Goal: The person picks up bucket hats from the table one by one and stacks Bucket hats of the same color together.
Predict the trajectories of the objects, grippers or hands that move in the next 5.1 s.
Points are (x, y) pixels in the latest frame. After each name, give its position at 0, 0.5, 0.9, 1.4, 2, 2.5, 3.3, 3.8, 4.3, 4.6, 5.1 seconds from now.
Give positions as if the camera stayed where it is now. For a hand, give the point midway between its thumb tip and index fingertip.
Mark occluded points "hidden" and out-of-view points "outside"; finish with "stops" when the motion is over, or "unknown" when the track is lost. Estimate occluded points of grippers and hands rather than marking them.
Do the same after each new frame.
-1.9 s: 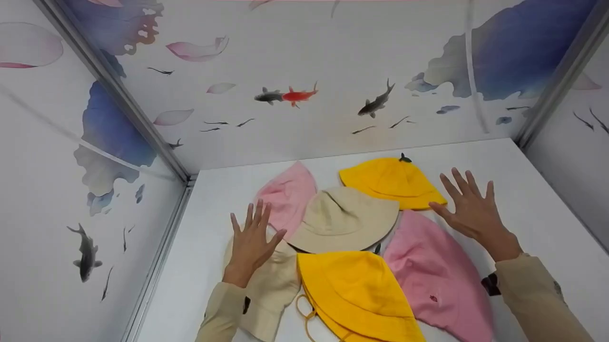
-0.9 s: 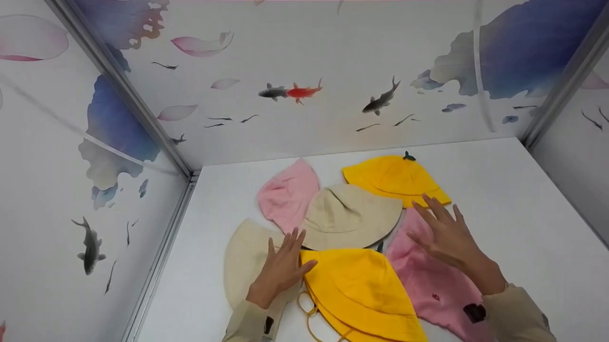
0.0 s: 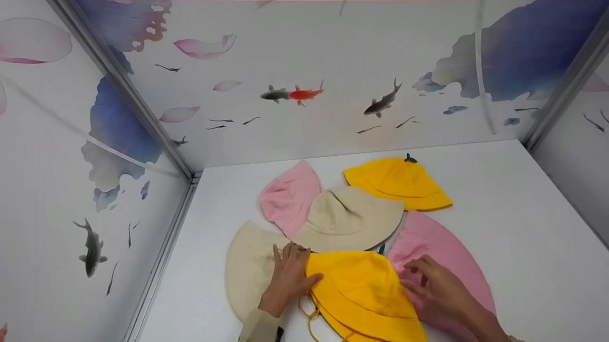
yellow bucket hat with chin cord: (361, 294) (361, 295) (359, 293) (359, 291) (353, 273) (343, 256) (327, 231) (316, 232) stops
left hand: (322, 261) (321, 261) (319, 255) (320, 262) (322, 257) (317, 253) (303, 238) (296, 242) stops
right hand: (403, 276) (404, 305) (402, 307) (401, 294) (396, 273) (391, 248) (392, 238) (402, 222) (420, 205) (427, 200) (439, 198)

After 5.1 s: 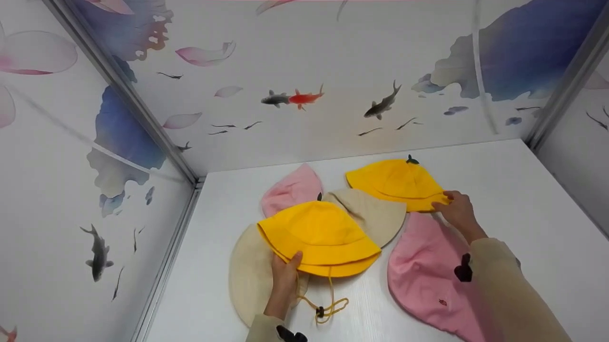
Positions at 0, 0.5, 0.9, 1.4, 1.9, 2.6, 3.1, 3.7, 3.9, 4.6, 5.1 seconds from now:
yellow bucket hat with chin cord: (320, 237) (319, 238) (319, 238) (320, 238) (321, 238) (320, 238) (320, 238) (320, 241) (320, 243) (328, 258) (338, 264)
yellow bucket hat with green sprout: (400, 183) (400, 183) (402, 185) (403, 178) (403, 171) (402, 163) (385, 165) (352, 175) (339, 181) (304, 203) (309, 225)
left hand: (298, 245) (298, 246) (297, 247) (299, 245) (300, 245) (288, 237) (287, 239) (283, 240) (282, 239) (276, 239) (276, 240)
right hand: (442, 199) (446, 202) (447, 206) (448, 189) (449, 176) (439, 163) (428, 163) (402, 175) (391, 181) (361, 204) (364, 222)

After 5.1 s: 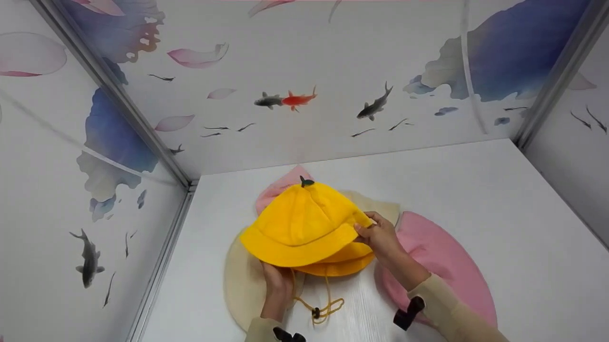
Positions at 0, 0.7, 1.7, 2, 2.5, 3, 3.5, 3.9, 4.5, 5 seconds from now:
yellow bucket hat with chin cord: (333, 264) (329, 268) (328, 272) (327, 271) (329, 271) (331, 272) (334, 274) (339, 274) (346, 272) (355, 268)
yellow bucket hat with green sprout: (304, 225) (309, 232) (310, 234) (309, 235) (310, 235) (312, 233) (315, 231) (323, 233) (332, 229) (343, 225)
left hand: (271, 242) (268, 241) (297, 246) (299, 249) (299, 252) (301, 251) (301, 245) (296, 240) (302, 245) (304, 249)
right hand: (359, 222) (366, 233) (365, 242) (363, 241) (361, 236) (361, 237) (360, 239) (362, 236) (369, 230) (375, 223)

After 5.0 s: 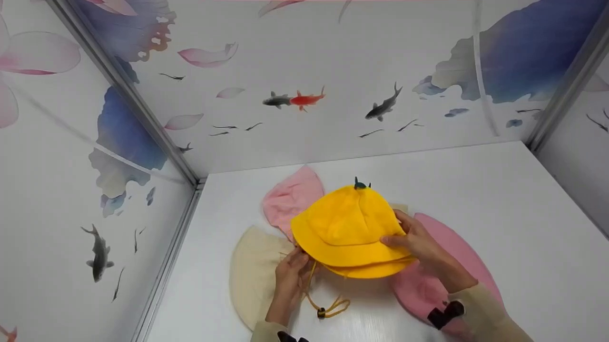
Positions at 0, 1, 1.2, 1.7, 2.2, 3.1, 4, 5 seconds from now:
yellow bucket hat with chin cord: (362, 270) (397, 224) (407, 213) (430, 188) (440, 177) (424, 203) (421, 209) (429, 215)
yellow bucket hat with green sprout: (350, 226) (388, 183) (402, 173) (427, 151) (432, 138) (417, 172) (416, 181) (417, 183)
left hand: (310, 249) (261, 262) (251, 266) (242, 274) (241, 278) stops
right hand: (383, 225) (421, 184) (433, 175) (458, 153) (458, 143) (443, 174) (453, 187) (447, 201)

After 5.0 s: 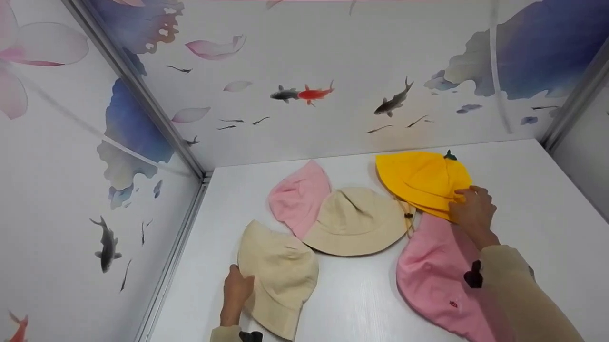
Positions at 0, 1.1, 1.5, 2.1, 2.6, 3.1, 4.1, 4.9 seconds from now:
cream bucket hat: (277, 276) (275, 270) (277, 260) (304, 245) (312, 241) (326, 248) (360, 253) (379, 261)
left hand: (251, 274) (252, 261) (254, 250) (282, 241) (291, 243) (299, 246) (302, 249) (320, 266)
right hand: (456, 200) (416, 208) (395, 219) (369, 246) (355, 257) (364, 254) (407, 252) (425, 249)

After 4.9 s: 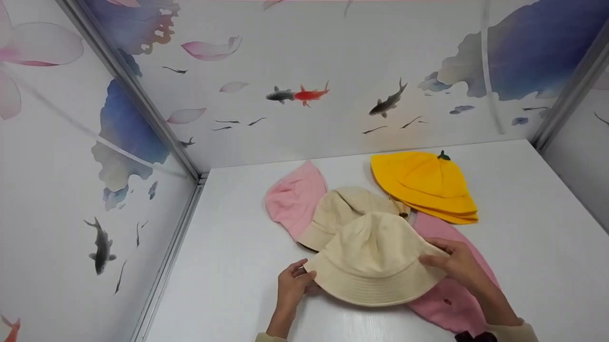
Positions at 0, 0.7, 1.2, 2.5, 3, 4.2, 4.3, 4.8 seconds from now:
beige bucket hat with dark lining: (343, 209) (343, 209) (343, 209) (346, 213) (346, 212) (341, 209) (337, 208) (322, 203)
left hand: (316, 265) (319, 270) (313, 262) (320, 230) (322, 232) (317, 221) (315, 219) (305, 208)

